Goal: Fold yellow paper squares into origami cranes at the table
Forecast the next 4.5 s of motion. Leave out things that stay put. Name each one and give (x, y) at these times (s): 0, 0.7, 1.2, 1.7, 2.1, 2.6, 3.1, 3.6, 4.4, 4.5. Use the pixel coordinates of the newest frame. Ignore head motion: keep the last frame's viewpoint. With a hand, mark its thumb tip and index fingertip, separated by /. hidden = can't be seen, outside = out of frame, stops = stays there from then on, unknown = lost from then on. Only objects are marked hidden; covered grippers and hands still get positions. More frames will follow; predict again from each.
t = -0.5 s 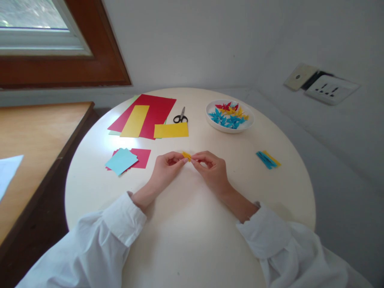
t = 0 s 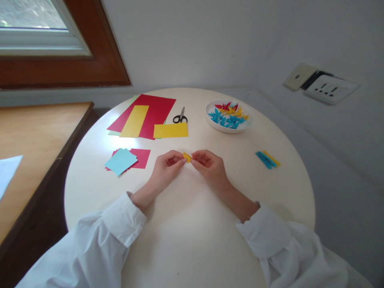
left hand: (188, 160)/(185, 161) (191, 162)/(187, 161) (188, 160)/(187, 160) (188, 160)/(185, 162) (188, 159)/(183, 163) (186, 157)/(184, 159) (184, 156)/(182, 158) stops
right hand: (190, 161)/(192, 157) (189, 160)/(190, 160) (188, 161)/(190, 161) stops

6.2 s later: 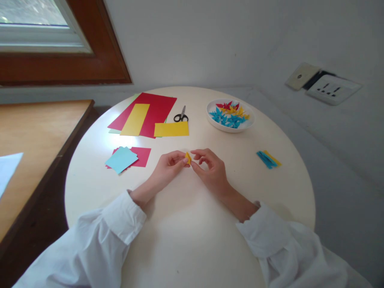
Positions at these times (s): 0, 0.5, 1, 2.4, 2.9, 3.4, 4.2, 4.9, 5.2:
right hand: (192, 162)/(190, 154) (193, 163)/(185, 153) (193, 164)/(186, 153) (192, 162)/(192, 161) (190, 164)/(193, 163) (191, 164)/(193, 163) (192, 160)/(194, 160) (193, 158)/(195, 166) (193, 158)/(194, 167)

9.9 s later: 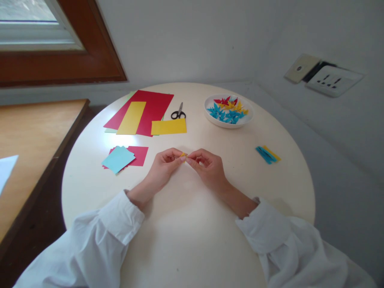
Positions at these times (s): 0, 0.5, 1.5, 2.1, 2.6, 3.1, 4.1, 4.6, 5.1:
left hand: (186, 158)/(185, 159) (186, 156)/(185, 161) (185, 156)/(184, 147) (184, 154)/(185, 152) (181, 152)/(181, 153) (181, 151)/(183, 152) (187, 156)/(185, 155) (188, 158)/(186, 155) (191, 161)/(186, 158)
right hand: (187, 159)/(188, 160) (189, 160)/(189, 163) (187, 161)/(189, 163) (184, 164)/(184, 168) (189, 157)/(188, 160) stops

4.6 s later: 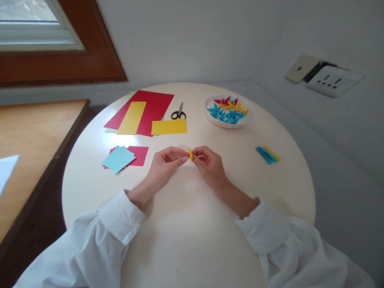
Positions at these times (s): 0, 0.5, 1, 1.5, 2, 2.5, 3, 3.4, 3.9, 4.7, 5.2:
left hand: (188, 158)/(186, 155) (191, 162)/(186, 158) (192, 163)/(187, 157) (187, 159)/(183, 154) (187, 157)/(182, 153) (186, 159)/(184, 154) (185, 160)/(181, 152) (188, 159)/(185, 159) (192, 162)/(187, 171) (189, 157)/(188, 168) (186, 158)/(184, 167)
right hand: (191, 156)/(190, 156) (192, 158)/(190, 158) (192, 159)/(190, 159) (190, 158)/(186, 156) (189, 161)/(184, 156) (189, 159)/(187, 158) (190, 158)/(189, 160) (190, 158)/(191, 165) (193, 158)/(195, 166) stops

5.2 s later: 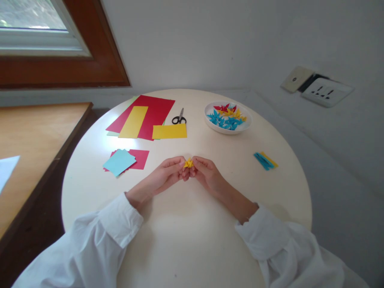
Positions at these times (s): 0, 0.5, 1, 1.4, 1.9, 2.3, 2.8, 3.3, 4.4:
left hand: (186, 162)/(184, 172) (185, 161)/(183, 171) (185, 163)/(182, 171) (184, 162)/(182, 170) (183, 157)/(182, 167) (181, 155)/(179, 165) (180, 155)/(179, 164) (180, 155)/(176, 164) (180, 155)/(176, 163)
right hand: (191, 159)/(195, 172) (192, 160)/(196, 172) (193, 160)/(195, 172) (194, 160)/(195, 172) (194, 157)/(194, 168) (193, 157)/(196, 169) (192, 157)/(198, 169) (193, 157)/(200, 168) (194, 155)/(201, 165)

